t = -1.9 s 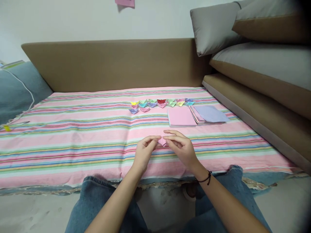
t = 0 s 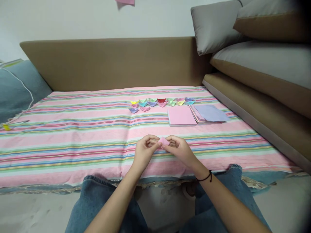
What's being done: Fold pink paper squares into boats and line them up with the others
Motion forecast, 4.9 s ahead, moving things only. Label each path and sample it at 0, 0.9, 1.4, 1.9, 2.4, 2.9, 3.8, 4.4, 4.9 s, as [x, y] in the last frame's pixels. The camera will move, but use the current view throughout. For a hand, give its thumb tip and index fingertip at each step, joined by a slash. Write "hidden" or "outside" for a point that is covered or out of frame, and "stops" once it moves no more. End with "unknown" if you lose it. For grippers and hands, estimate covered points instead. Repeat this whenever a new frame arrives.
pink folded paper boat: [164, 142] [161, 143] [162, 142] [162, 140] [164, 143] [163, 148] stops
left hand: [163, 144]/[159, 140] [161, 144]/[161, 144] [161, 142]/[161, 143] [156, 140]/[153, 136] [160, 141]/[160, 140] [156, 148]/[158, 145] [158, 156]/[163, 153] [161, 150]/[162, 153] [161, 149]/[163, 150]
right hand: [162, 145]/[163, 145] [164, 142]/[162, 143] [166, 141]/[165, 141] [169, 137]/[171, 138] [169, 141]/[169, 141] [171, 146]/[168, 145] [167, 151]/[164, 150] stops

